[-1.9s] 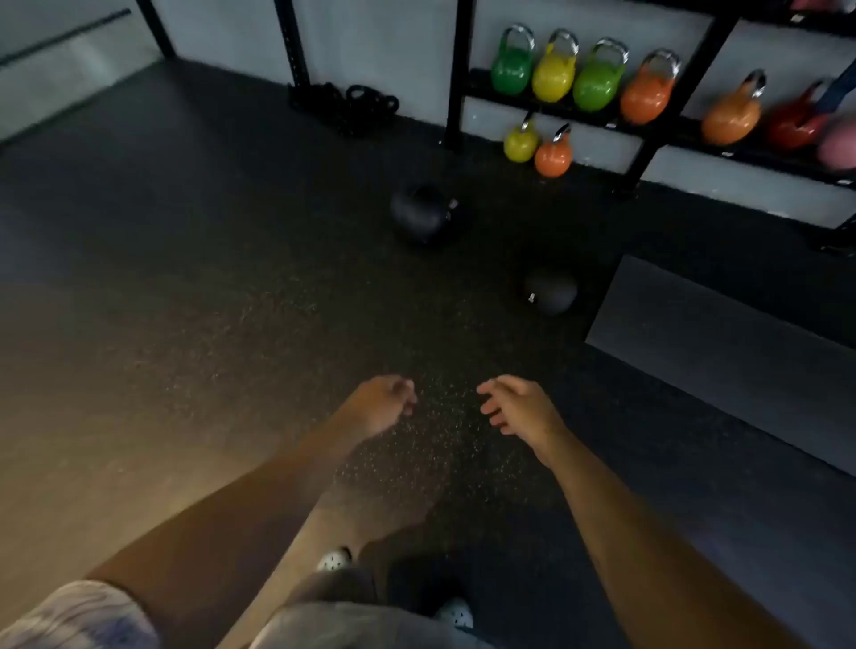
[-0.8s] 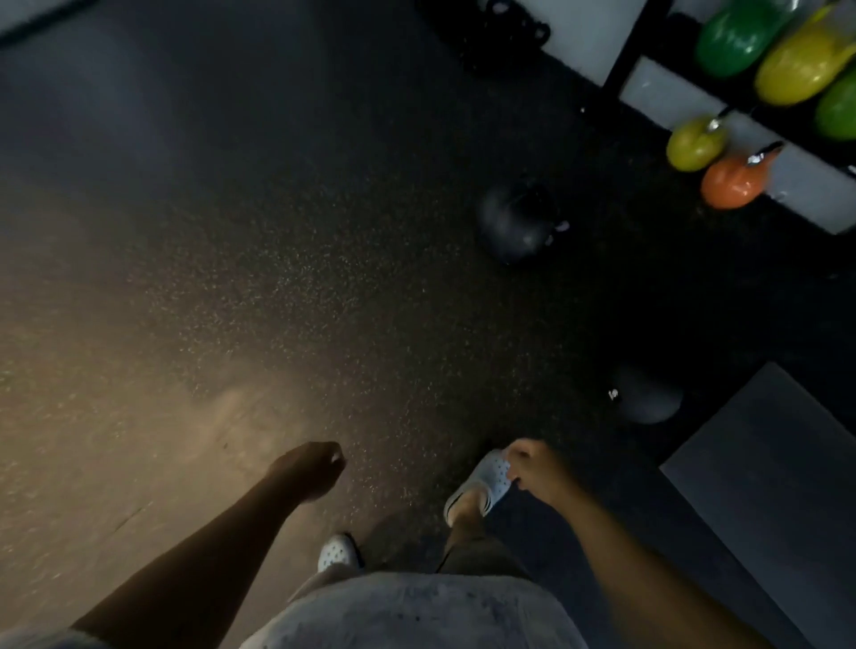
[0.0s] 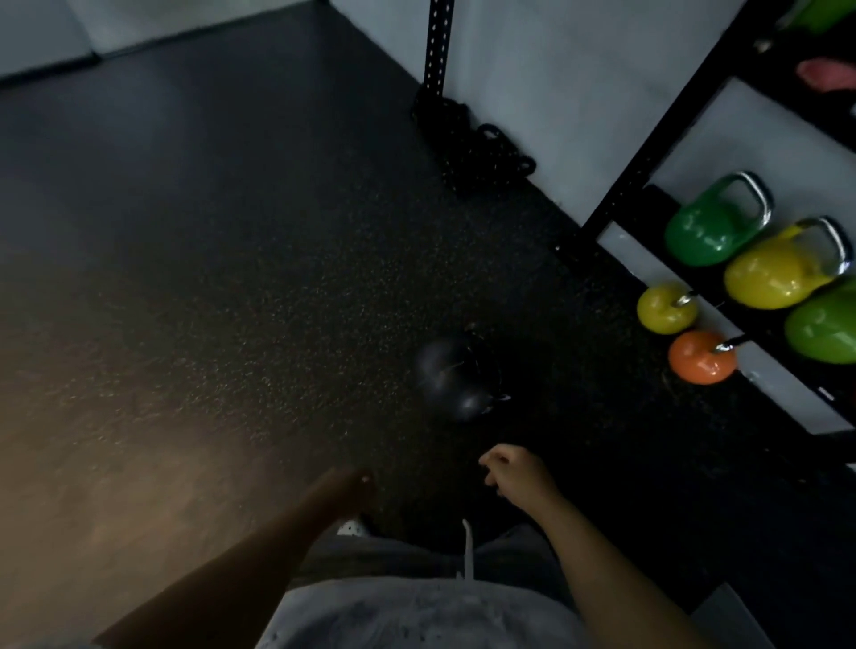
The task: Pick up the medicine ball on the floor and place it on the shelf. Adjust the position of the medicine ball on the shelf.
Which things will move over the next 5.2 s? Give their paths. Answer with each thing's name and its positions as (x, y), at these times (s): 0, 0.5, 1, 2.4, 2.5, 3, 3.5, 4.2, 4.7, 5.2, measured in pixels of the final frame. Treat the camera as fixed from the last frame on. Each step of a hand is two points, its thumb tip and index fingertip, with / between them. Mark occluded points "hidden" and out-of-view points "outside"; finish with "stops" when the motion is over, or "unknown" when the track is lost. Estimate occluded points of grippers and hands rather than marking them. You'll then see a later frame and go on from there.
black 2 kg medicine ball with purple tabs: (461, 376) (461, 376) (458, 375) outside outside outside outside outside outside outside
left hand: (370, 477)/(375, 473) (436, 371)/(436, 377) (421, 367)/(420, 382) outside outside outside unknown
right hand: (490, 451)/(481, 461) (528, 328)/(523, 335) (491, 342)/(492, 351) outside outside unknown

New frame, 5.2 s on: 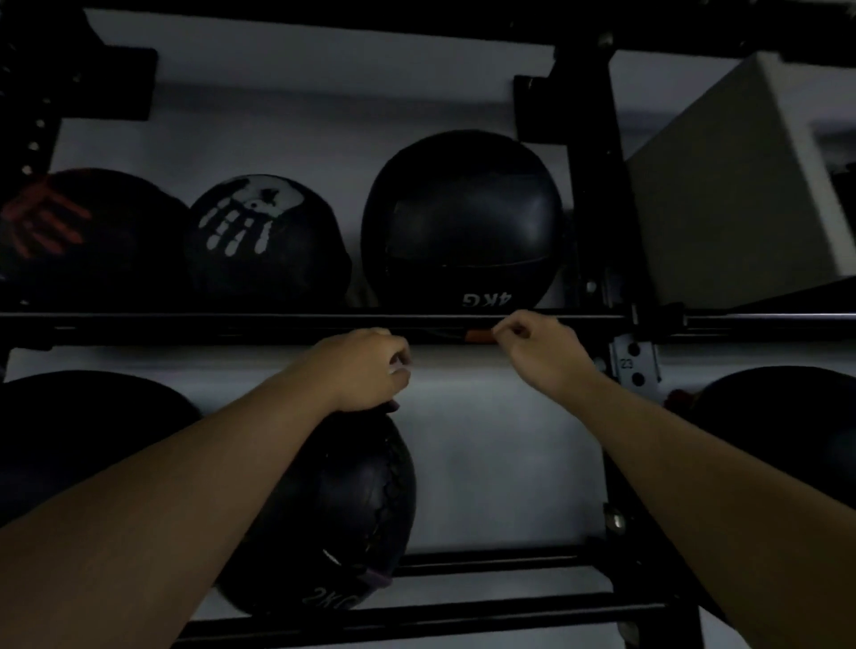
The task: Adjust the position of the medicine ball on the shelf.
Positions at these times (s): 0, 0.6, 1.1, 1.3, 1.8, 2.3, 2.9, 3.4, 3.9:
large black 4 kg medicine ball: (463, 225) (463, 225) (466, 233) (467, 232) (468, 229) (507, 194) (605, 304) (583, 433) (539, 480)
left hand: (414, 370)/(413, 361) (458, 262)/(433, 228) (400, 169)/(356, 180) (409, 166)/(378, 186) (405, 170)/(389, 184) (404, 106)/(427, 139) (504, 219)/(461, 245) (482, 396)/(472, 397) (509, 415)/(470, 387)
right hand: (508, 327)/(499, 336) (562, 242)/(559, 239) (554, 181)/(560, 196) (555, 179)/(558, 196) (557, 180)/(544, 192) (649, 145)/(583, 175) (797, 276)/(712, 281) (734, 387)/(682, 391) (596, 395)/(586, 383)

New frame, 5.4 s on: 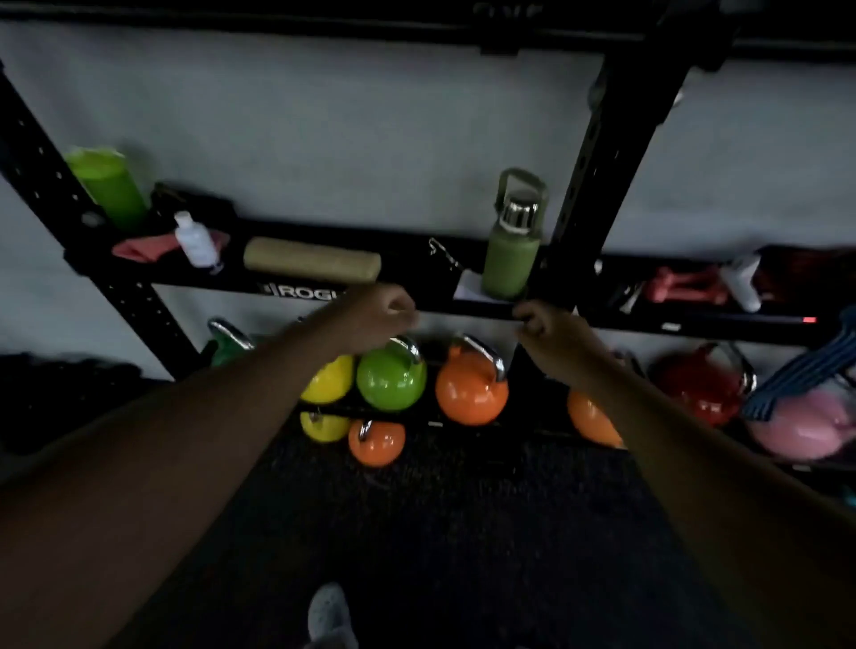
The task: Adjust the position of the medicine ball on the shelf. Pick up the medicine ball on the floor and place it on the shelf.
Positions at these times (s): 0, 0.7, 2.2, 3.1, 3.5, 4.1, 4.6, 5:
small black ribbed medicine ball: hidden hidden outside outside outside (749, 248) hidden hidden
left hand: (414, 329)/(413, 329) (314, 611)/(326, 598) outside outside outside unknown
right hand: (515, 345)/(512, 343) (401, 624)/(400, 626) outside outside outside unknown

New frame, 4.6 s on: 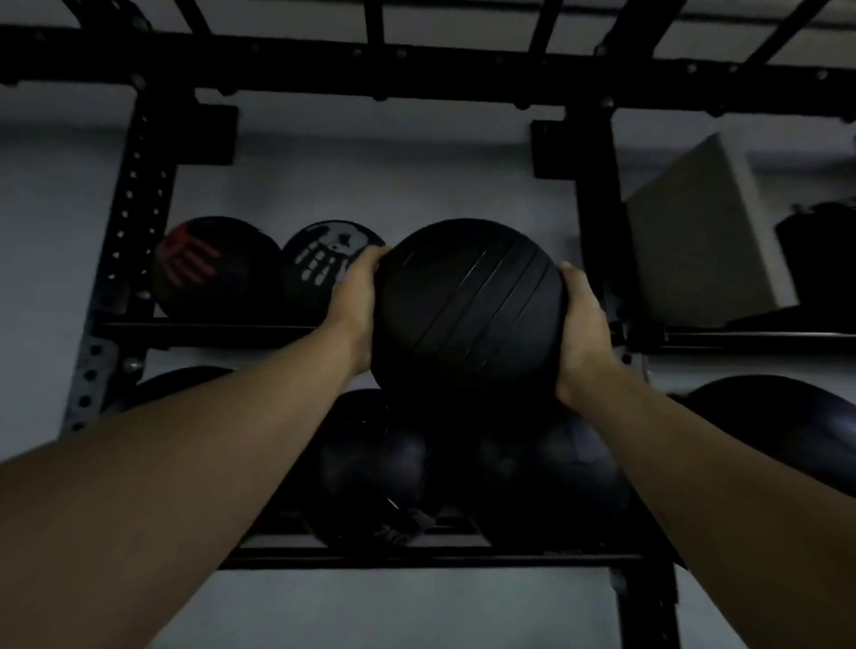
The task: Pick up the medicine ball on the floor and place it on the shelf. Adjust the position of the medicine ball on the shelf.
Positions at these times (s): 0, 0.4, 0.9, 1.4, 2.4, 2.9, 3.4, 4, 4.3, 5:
large black 4 kg medicine ball: (551, 482) (551, 482) (551, 482) (551, 482) (551, 482) (551, 482) (551, 482) (573, 448) (577, 448) (578, 453)
small black ribbed medicine ball: (468, 316) (470, 292) (466, 269) (454, 274) (454, 293) stops
left hand: (390, 249)/(416, 264) (418, 252)/(429, 256) (417, 214)/(431, 222) (427, 218)/(433, 228) (439, 263)/(438, 254) (444, 283)/(430, 264) (488, 369)/(462, 346) (531, 398)/(484, 384) (527, 396)/(487, 390) (526, 400)/(486, 394)
right hand: (552, 262)/(519, 273) (527, 248)/(503, 258) (527, 219)/(508, 232) (481, 228)/(474, 236) (473, 262)/(476, 253) (480, 289)/(481, 268) (541, 356)/(537, 340) (560, 403)/(586, 385) (561, 395)/(578, 380) (569, 401)/(575, 379)

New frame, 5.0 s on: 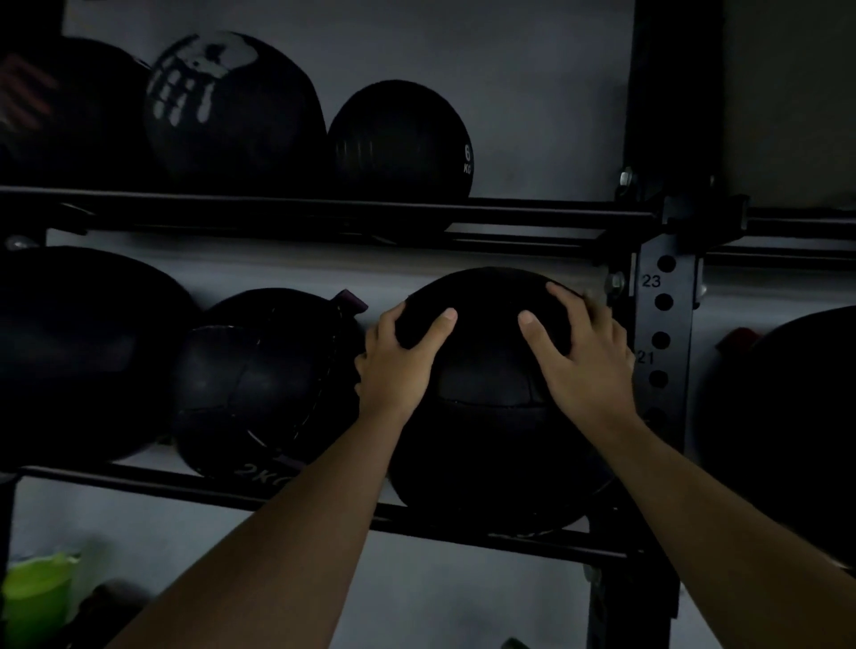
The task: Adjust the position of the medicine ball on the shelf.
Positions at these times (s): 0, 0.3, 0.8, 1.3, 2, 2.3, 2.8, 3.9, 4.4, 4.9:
black 2 kg medicine ball with purple tabs: (267, 388) (267, 388) (267, 388) (267, 388) (231, 386) (257, 385) (241, 384) (251, 383) (263, 388) (266, 389)
large black 4 kg medicine ball: (500, 401) (499, 400) (495, 397) (488, 410) (254, 368) stops
left hand: (454, 309)/(414, 300) (432, 278)/(394, 301) (447, 310)/(398, 323) (442, 313)/(402, 310) (209, 297)/(204, 286) (225, 292)/(227, 301) (219, 326)/(226, 290) (226, 321)/(228, 292) (222, 297)/(236, 293) (233, 302)/(242, 292)
right hand: (528, 315)/(557, 284) (541, 302)/(586, 294) (575, 329)/(586, 309) (543, 325)/(552, 297) (209, 336)/(282, 308) (255, 322)/(302, 295) (213, 346)/(271, 308) (243, 354)/(280, 321) (286, 296)/(292, 298) (272, 316)/(299, 299)

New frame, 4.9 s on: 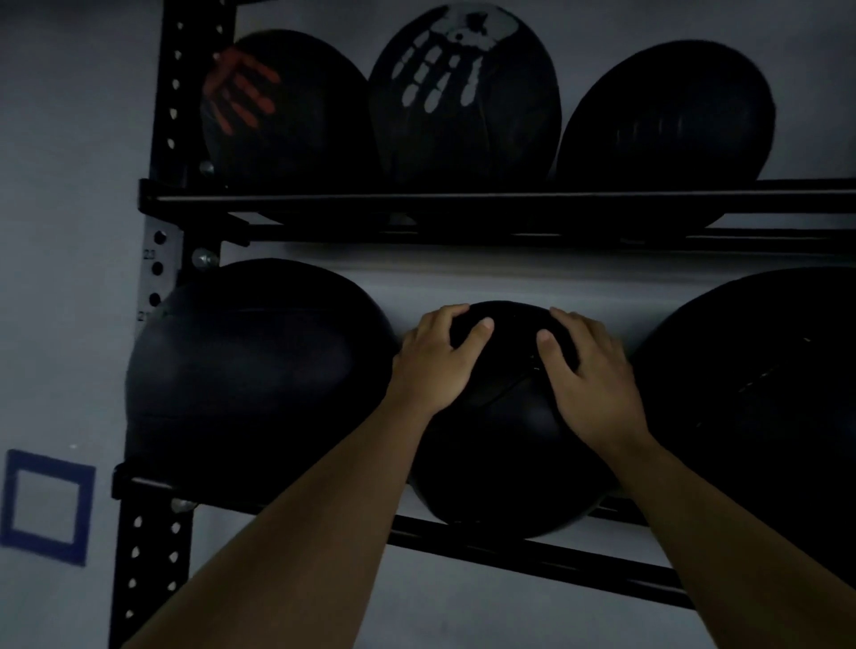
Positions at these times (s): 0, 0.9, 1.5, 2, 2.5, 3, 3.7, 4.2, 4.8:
large plain black medicine ball: (257, 379) (288, 388) (294, 387) (296, 386) (283, 299) stops
left hand: (488, 319)/(471, 305) (237, 278)/(236, 261) (188, 291)/(196, 271) (190, 291)/(195, 275) (372, 228)/(374, 207) (615, 101)/(603, 87) (724, 32)/(641, 30) (694, 40)/(650, 39) (658, 70)/(626, 55)
right hand: (545, 336)/(550, 313) (307, 303)/(333, 284) (221, 300)/(278, 268) (230, 305)/(277, 272) (489, 252)/(501, 228) (818, 71)/(815, 71) (769, 31)/(751, 76) (737, 39)/(726, 69) (715, 34)/(695, 36)

